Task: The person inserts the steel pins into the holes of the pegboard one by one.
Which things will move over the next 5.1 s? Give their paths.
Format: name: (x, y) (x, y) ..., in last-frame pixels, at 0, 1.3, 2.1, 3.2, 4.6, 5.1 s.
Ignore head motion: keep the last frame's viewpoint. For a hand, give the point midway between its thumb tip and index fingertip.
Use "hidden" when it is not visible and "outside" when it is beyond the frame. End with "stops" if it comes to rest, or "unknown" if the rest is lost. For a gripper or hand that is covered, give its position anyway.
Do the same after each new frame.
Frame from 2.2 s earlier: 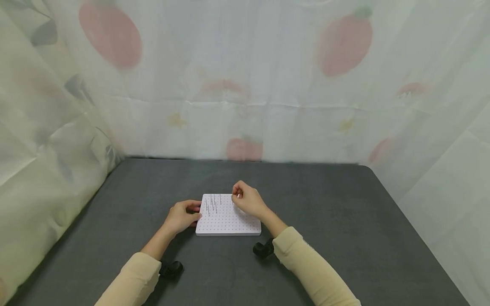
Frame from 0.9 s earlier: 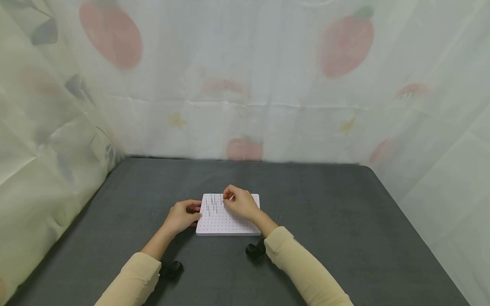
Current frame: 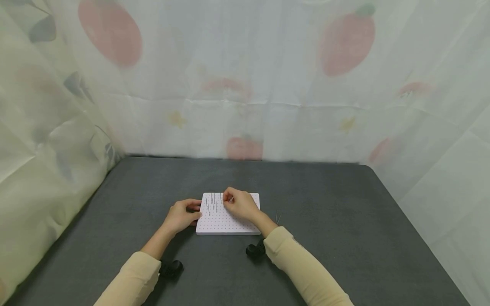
right hand: (219, 202) (231, 199) (258, 201) (273, 218) stops

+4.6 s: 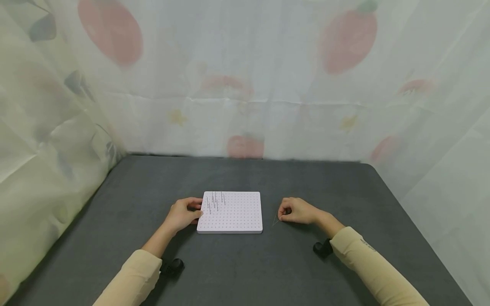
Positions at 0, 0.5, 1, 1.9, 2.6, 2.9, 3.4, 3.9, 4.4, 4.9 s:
thin steel pin: (280, 218) (280, 219) (278, 213) (269, 200) (257, 198) (251, 201) (240, 204) (232, 206) (226, 207) (224, 206)
right hand: (274, 220) (275, 220) (274, 214) (264, 199) (251, 195) (245, 197) (234, 200) (226, 202) (221, 206) (219, 206)

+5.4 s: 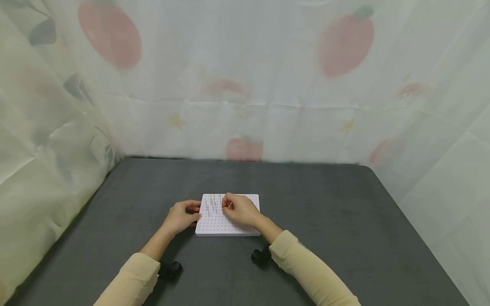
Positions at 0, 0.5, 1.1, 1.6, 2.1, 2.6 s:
right hand: (218, 210) (218, 210) (218, 210) (220, 208) (231, 207) (248, 205)

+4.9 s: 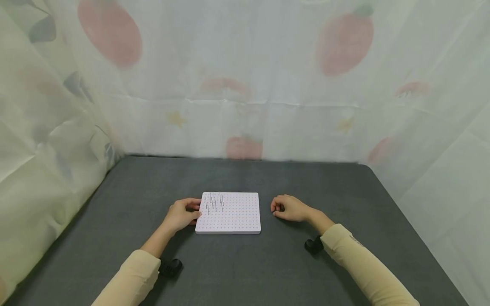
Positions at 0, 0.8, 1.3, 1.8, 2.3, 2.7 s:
thin steel pin: (273, 214) (272, 214) (272, 214) (272, 211) (268, 204) (259, 199)
right hand: (268, 214) (268, 214) (267, 215) (267, 211) (263, 203) (256, 200)

